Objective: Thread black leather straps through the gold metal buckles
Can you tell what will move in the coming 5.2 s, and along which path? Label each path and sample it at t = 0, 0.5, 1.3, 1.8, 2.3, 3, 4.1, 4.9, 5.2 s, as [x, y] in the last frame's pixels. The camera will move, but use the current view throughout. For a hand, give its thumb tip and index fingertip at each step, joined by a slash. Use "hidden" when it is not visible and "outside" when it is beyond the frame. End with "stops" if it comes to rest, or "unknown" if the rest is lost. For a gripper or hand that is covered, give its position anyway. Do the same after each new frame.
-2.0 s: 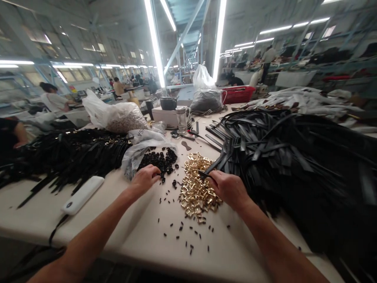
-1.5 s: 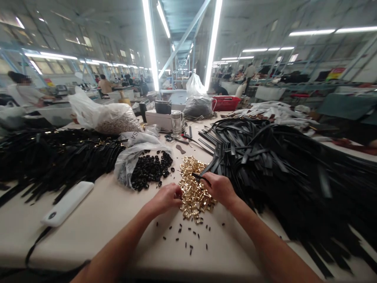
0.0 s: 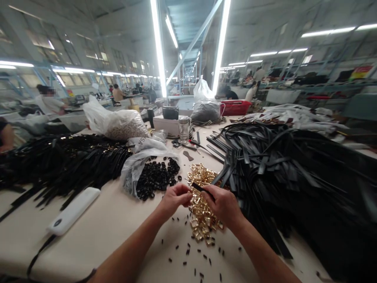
short black leather strap: [200, 189] [194, 195] [198, 200] [190, 194] [190, 197] [197, 198] [193, 198] [194, 195] [196, 198]
gold metal buckle: [190, 191] [187, 189] [193, 199] stops
left hand: [194, 196]/[192, 196] [187, 188]/[187, 186] [191, 195]/[192, 190] [195, 198]/[189, 197] [196, 202]/[193, 199] [194, 197]/[191, 196] [195, 197]/[190, 199] [196, 195]/[191, 196] [197, 198]/[193, 198]
right hand: [203, 193]/[201, 193] [198, 198]/[194, 202] [197, 204]/[195, 209] [195, 200]/[199, 210] [195, 201]/[199, 211] [201, 202]/[198, 206] [197, 203]/[199, 206] [198, 198]/[199, 203] [198, 199]/[202, 204]

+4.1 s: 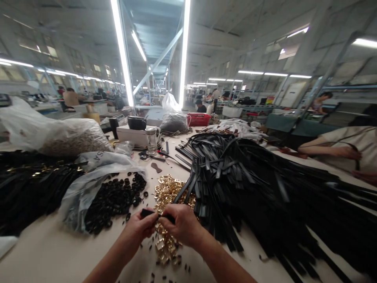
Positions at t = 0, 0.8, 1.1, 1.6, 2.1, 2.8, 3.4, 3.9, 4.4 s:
short black leather strap: [158, 215] [159, 212] [161, 214] [165, 215] [163, 223] [160, 207] [162, 197] [164, 193] hidden
left hand: [159, 214]/[155, 217] [160, 212]/[155, 213] [162, 214]/[158, 215] [160, 219]/[164, 210] [163, 225]/[159, 225] [159, 214]/[158, 215] [159, 213]/[159, 216] [160, 213]/[162, 216] [155, 211]/[155, 202]
right hand: [162, 220]/[165, 222] [163, 214]/[164, 219] [163, 215]/[168, 219] [166, 215]/[169, 218] [165, 214]/[171, 221] [162, 217]/[164, 219] [158, 214]/[152, 205] [161, 209]/[152, 209] unknown

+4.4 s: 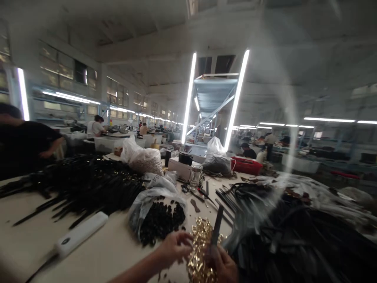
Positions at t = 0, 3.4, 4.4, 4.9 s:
left hand: [196, 250]/[195, 241] [201, 258]/[199, 256] [195, 243]/[196, 245] [200, 249]/[200, 248]

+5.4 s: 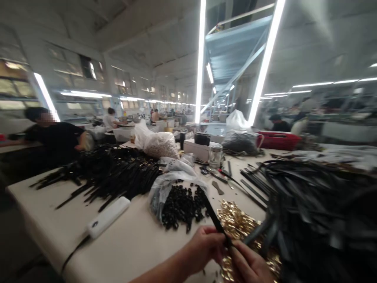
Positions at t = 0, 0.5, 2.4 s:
short black leather strap: [214, 218] [215, 226] hidden
left hand: [227, 240]/[231, 241] [227, 247]/[229, 238] [153, 163]/[152, 164]

